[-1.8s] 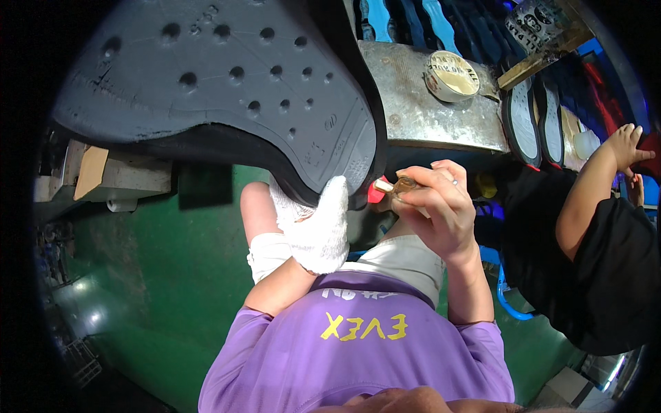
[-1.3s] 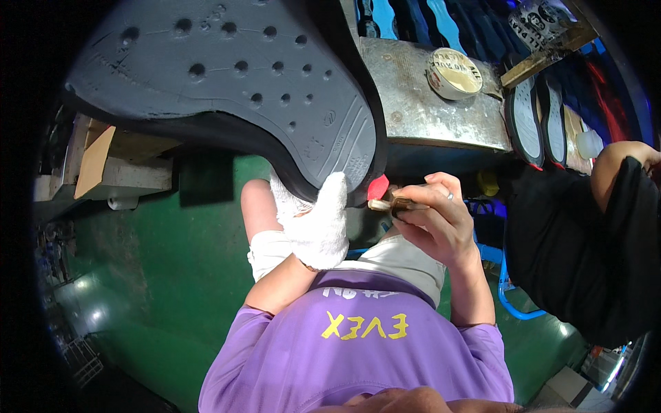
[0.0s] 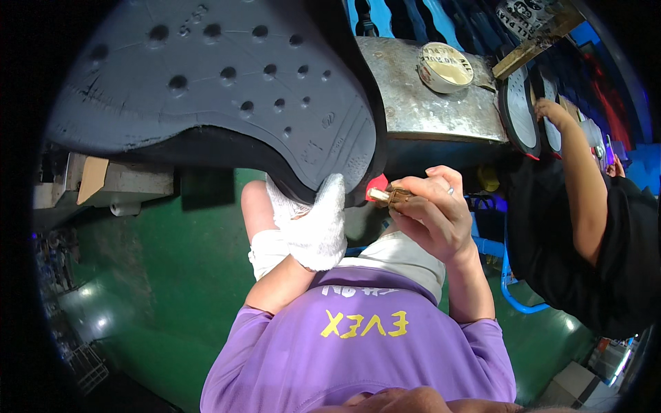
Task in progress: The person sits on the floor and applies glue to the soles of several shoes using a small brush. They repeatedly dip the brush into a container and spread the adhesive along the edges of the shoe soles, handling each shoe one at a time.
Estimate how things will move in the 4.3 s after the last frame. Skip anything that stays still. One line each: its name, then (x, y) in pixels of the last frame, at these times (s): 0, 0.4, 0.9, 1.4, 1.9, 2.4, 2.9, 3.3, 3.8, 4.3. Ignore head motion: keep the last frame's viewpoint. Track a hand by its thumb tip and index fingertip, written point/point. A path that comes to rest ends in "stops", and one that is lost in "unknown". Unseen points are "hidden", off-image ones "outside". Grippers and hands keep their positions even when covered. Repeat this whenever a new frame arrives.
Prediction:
small glue brush: (388, 197) (405, 213) (421, 202) (411, 230) (406, 214) (404, 206) (396, 202) (402, 206) (393, 193) (379, 194)
gray and black shoe sole with red tab: (243, 95) (257, 91) (257, 102) (267, 77) (524, 172) (571, 115) (547, 119) stops
gray and black shoe sole with red tab: hidden hidden hidden hidden (279, 24) (279, 24) (255, 36) (216, 60) (187, 97) (217, 112)
left hand: (337, 179)/(336, 156) (347, 181)/(323, 157) (348, 191)/(311, 164) (349, 184)/(320, 150) (478, 189)/(472, 167) (546, 143)/(543, 131) (240, 50)/(219, 59) (211, 97)/(202, 92) (281, 172)/(242, 145) (315, 192)/(275, 170)
right hand: (395, 212)/(403, 207) (409, 226)/(421, 225) (420, 220)/(433, 218) (416, 236)/(428, 235) (424, 194)/(432, 191) (411, 205)/(412, 206) (404, 200)/(405, 201) (412, 198)/(412, 201) (401, 201)/(412, 201) (383, 203)/(394, 204)

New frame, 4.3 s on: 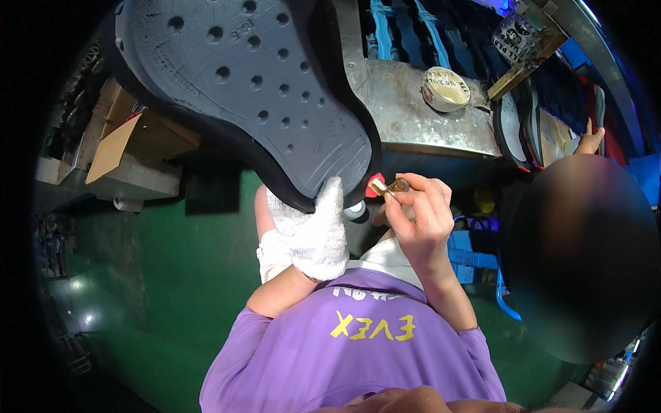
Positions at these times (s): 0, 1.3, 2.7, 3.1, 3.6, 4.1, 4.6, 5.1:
small glue brush: (387, 189) (384, 202) (400, 195) (392, 216) (409, 195) (389, 213) (393, 213) (400, 210)
gray and black shoe sole with red tab: (263, 101) (273, 107) (285, 106) (279, 105) (285, 109) (278, 109) (282, 116) (276, 117)
left hand: (336, 180)/(300, 161) (325, 181)/(297, 166) (337, 185)/(310, 165) (329, 181)/(302, 166) (334, 187)/(298, 166) (328, 186)/(296, 167) (335, 193)/(302, 170) (334, 201)/(298, 176)
right hand: (391, 198)/(400, 197) (387, 218)/(395, 214) (403, 207)/(410, 205) (394, 225)/(404, 222) (408, 208)/(418, 204) (391, 226)/(398, 224) (394, 227)/(401, 225) (401, 222)/(409, 220)

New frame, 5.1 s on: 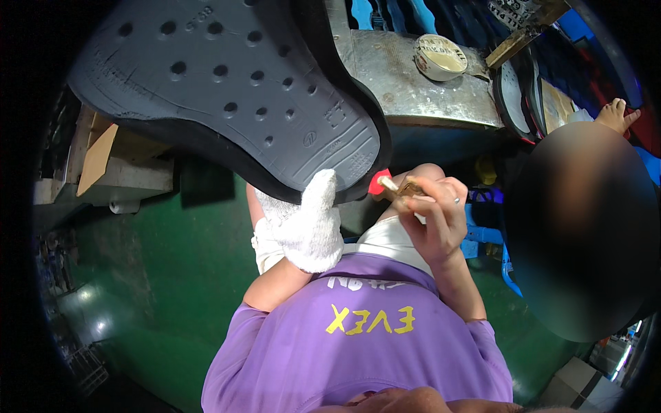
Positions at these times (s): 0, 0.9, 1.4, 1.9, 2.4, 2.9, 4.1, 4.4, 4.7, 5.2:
small glue brush: (398, 188) (406, 204) (400, 210) (421, 190) (397, 206) (419, 190) hidden hidden (405, 194) (464, 70)
gray and black shoe sole with red tab: (253, 98) (261, 94) (256, 100) (262, 99) (273, 98) (279, 91) (478, 141) (514, 99) stops
gray and black shoe sole with red tab: hidden (359, 24) (359, 24) (359, 24) (359, 24) (359, 24) (359, 24) (359, 24) (359, 24) (354, 42)
left hand: (325, 182)/(284, 159) (328, 190)/(301, 168) (330, 194)/(311, 170) (327, 182)/(287, 162) (331, 179)/(297, 159) (346, 176)/(312, 153) (455, 165)/(452, 144) (509, 106)/(488, 98) (477, 108)/(482, 78) (343, 125)/(343, 115)
right hand: (400, 201)/(408, 200) (406, 218)/(416, 220) (403, 221)/(415, 222) (419, 202)/(429, 206) (400, 219)/(409, 218) (418, 204)/(428, 205) (414, 195)/(418, 187) (408, 194)/(411, 196) (409, 193)/(412, 195) (471, 76)/(476, 77)

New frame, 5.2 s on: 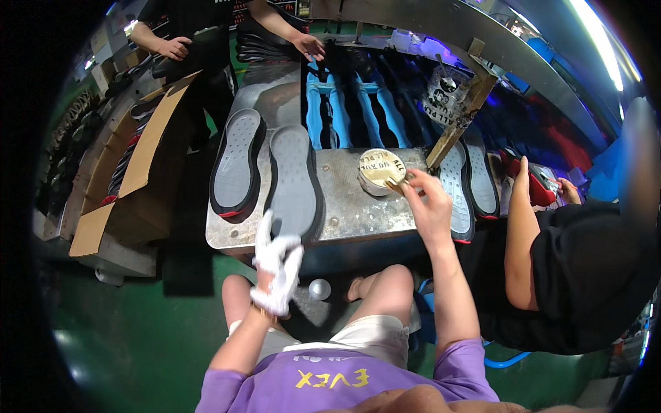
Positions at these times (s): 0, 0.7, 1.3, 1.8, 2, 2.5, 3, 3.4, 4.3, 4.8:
small glue brush: (398, 185) (384, 174) (394, 172) (357, 242) (330, 267) (323, 271) (331, 261) (325, 268) (335, 273) (336, 273)
gray and black shoe sole with red tab: (293, 184) (294, 219) (297, 224) (221, 195) (212, 204) (217, 223) (218, 216) (218, 215) (242, 211) (244, 211)
left hand: (296, 251)/(295, 242) (270, 245)/(291, 236) (294, 263)/(304, 244) (280, 249)/(261, 227) (284, 257)/(270, 237) (287, 266)/(284, 257) (294, 277)/(295, 265) (285, 264)/(293, 255) (295, 265)/(274, 246) (298, 267)/(279, 246)
right hand: (405, 189)/(410, 189) (389, 175)/(390, 171) (399, 173)/(404, 171) (369, 239)/(375, 236) (339, 269)/(344, 266) (329, 275)/(330, 271) (338, 266)/(342, 264) (334, 274)/(334, 270) (344, 278)/(346, 273) (345, 277)/(346, 275)

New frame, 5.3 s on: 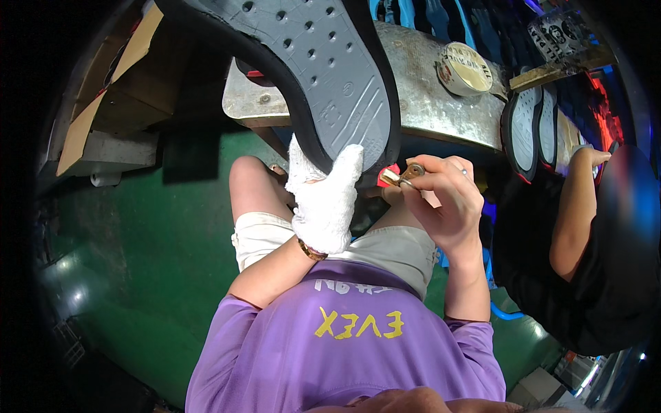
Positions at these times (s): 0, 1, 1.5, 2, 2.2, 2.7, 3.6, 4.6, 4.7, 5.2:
small glue brush: (400, 180) (457, 186) (400, 203) (384, 208) (385, 210) (381, 204) (376, 195) (392, 191) (406, 186) (410, 187)
gray and black shoe sole with red tab: (313, 56) (333, 52) (368, 25) (359, 43) (360, 46) (405, 81) (548, 123) stops
gray and black shoe sole with red tab: hidden hidden hidden hidden hidden hidden (401, 0) (243, 15) (246, 26) (270, 78)
left hand: (355, 148)/(330, 117) (348, 113)/(343, 80) (338, 24)/(355, 42) (353, 98)/(361, 74) (348, 126)/(348, 91) (392, 162)/(395, 129) (484, 102)/(499, 84) (247, 73)/(226, 43) (278, 106)/(236, 73) (328, 168)/(277, 124)
right hand: (409, 188)/(417, 185) (463, 192)/(471, 196) (407, 203)/(411, 206) (391, 206)/(395, 207) (390, 206)/(394, 208) (386, 204)/(388, 199) (380, 191)/(383, 193) (401, 190)/(403, 191) (415, 189)/(421, 192) (411, 195)/(427, 194)

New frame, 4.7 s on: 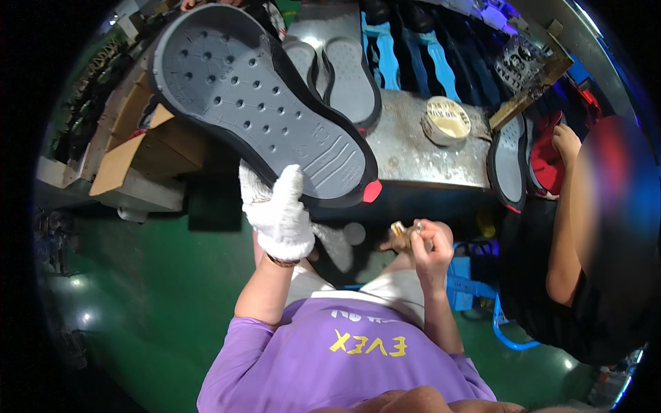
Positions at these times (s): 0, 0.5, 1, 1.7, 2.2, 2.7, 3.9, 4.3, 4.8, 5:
small glue brush: (404, 231) (398, 228) (400, 226) (407, 223) (398, 239) (405, 239) (408, 246) (420, 234) (410, 252) (412, 256)
gray and black shoe sole with red tab: (266, 112) (284, 151) (294, 160) (297, 159) (298, 159) (299, 162) (297, 162) (301, 164) (303, 165) (308, 167)
left hand: (292, 168)/(261, 141) (328, 212)/(292, 181) (332, 220)/(297, 197) (330, 215)/(297, 191) (327, 213)/(293, 188) (327, 217)/(294, 189) (322, 215)/(292, 191) (326, 217)/(296, 193) (327, 217)/(298, 194) (333, 220)/(303, 192)
right hand: (413, 233)/(417, 235) (401, 234)/(411, 232) (401, 232)/(409, 231) (412, 229)/(418, 228) (404, 249)/(409, 250) (410, 247)/(416, 248) (415, 253)/(421, 255) (423, 245)/(431, 243) (412, 262)/(418, 266) (414, 266)/(420, 270)

